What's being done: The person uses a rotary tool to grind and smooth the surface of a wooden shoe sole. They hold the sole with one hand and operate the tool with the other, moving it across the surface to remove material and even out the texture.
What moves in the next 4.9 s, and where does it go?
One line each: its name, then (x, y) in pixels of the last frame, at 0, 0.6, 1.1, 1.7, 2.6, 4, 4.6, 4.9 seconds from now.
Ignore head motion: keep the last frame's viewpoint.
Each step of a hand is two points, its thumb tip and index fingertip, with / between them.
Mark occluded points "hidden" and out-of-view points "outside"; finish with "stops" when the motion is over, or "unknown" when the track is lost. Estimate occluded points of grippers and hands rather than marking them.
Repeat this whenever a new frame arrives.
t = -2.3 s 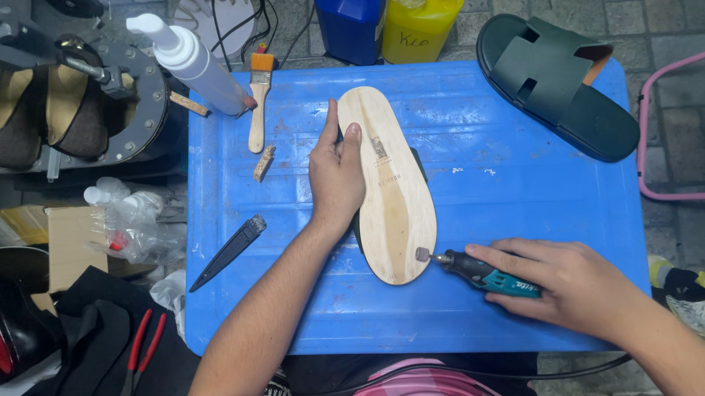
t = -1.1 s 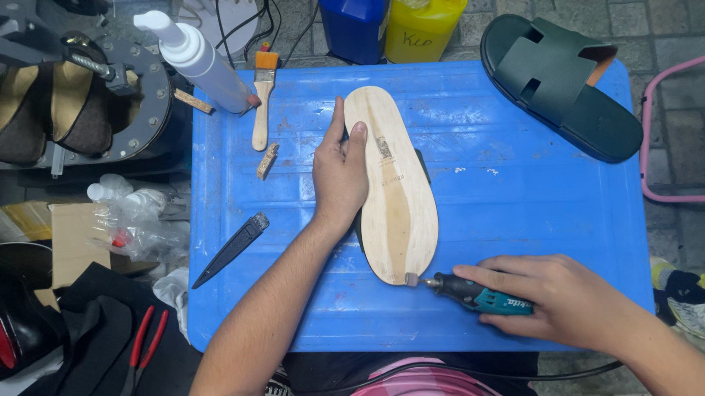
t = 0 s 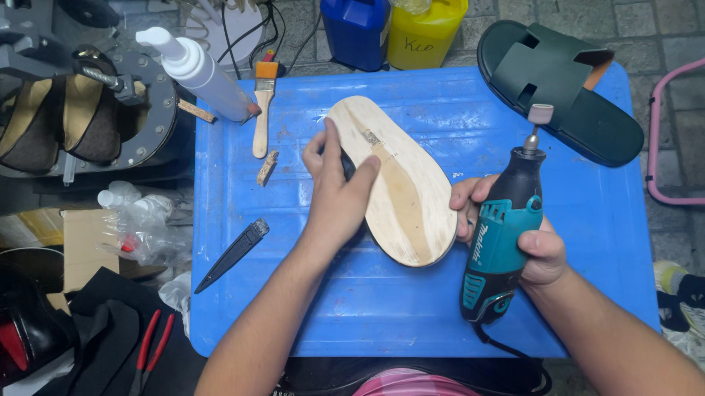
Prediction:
teal and black rotary tool: (503, 229) (502, 224) (506, 223) (505, 220) (516, 233) (534, 257) (543, 251) (541, 262)
left hand: (375, 154)/(326, 110) (449, 258)/(451, 193) (414, 208)/(426, 173) (390, 238)/(448, 158) (397, 270)/(440, 161) (428, 240)/(433, 151) stops
right hand: (528, 240)/(480, 199) (526, 234)/(476, 190) (529, 232)/(478, 188) (518, 226)/(471, 187) (513, 256)/(486, 207) (518, 276)/(513, 227) (524, 270)/(524, 219) (522, 283)/(518, 235)

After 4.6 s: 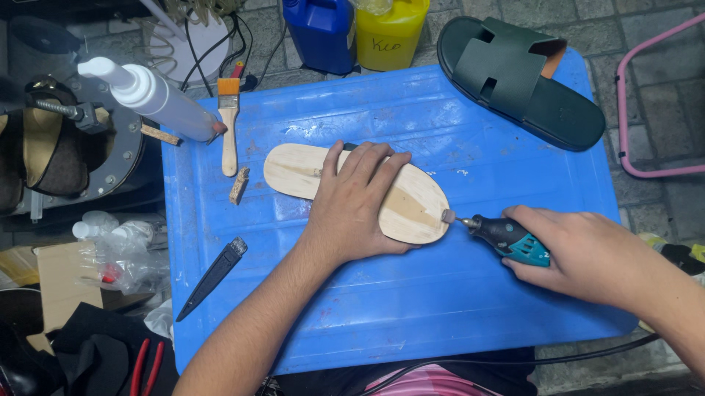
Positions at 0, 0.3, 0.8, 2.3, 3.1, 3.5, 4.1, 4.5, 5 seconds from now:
teal and black rotary tool: (523, 246) (522, 257) (524, 251) (510, 248) (516, 237) (523, 239) (513, 234) (513, 236) (504, 260)
left hand: (411, 245)/(404, 154) (411, 242)/(403, 154) (413, 241)/(402, 152) (419, 241)/(398, 145) (421, 246)/(393, 143) (419, 243)/(393, 144) (420, 251)/(391, 139) stops
right hand: (507, 267)/(503, 216) (505, 280)/(499, 232) (507, 275)/(503, 224) (492, 273)/(488, 226) (500, 259)/(503, 213) (504, 262)/(502, 212) (507, 258)/(505, 209) (503, 260)/(505, 215) (491, 285)/(484, 238)

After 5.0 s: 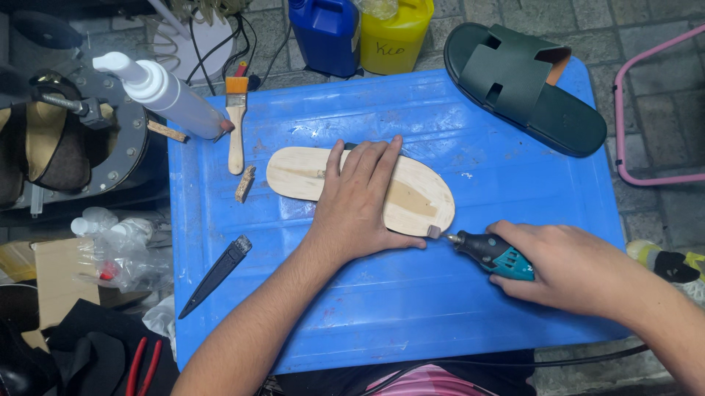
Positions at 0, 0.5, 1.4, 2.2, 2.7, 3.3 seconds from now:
sandal with pale wooden sole: (361, 188) (360, 191) (358, 227) (352, 241) stops
teal and black rotary tool: (507, 261) (534, 231) (481, 217) (466, 206) (459, 213) (456, 206)
left hand: (424, 251)/(396, 139) (363, 243)/(361, 139) (363, 203)/(348, 171) (362, 182)/(363, 147) (358, 174)/(362, 148) (355, 172)/(358, 146)
right hand: (494, 286)/(487, 239) (515, 249)/(504, 205) (472, 228)/(455, 182) (451, 232)/(444, 177) (442, 237)/(436, 181) (443, 230)/(433, 174)

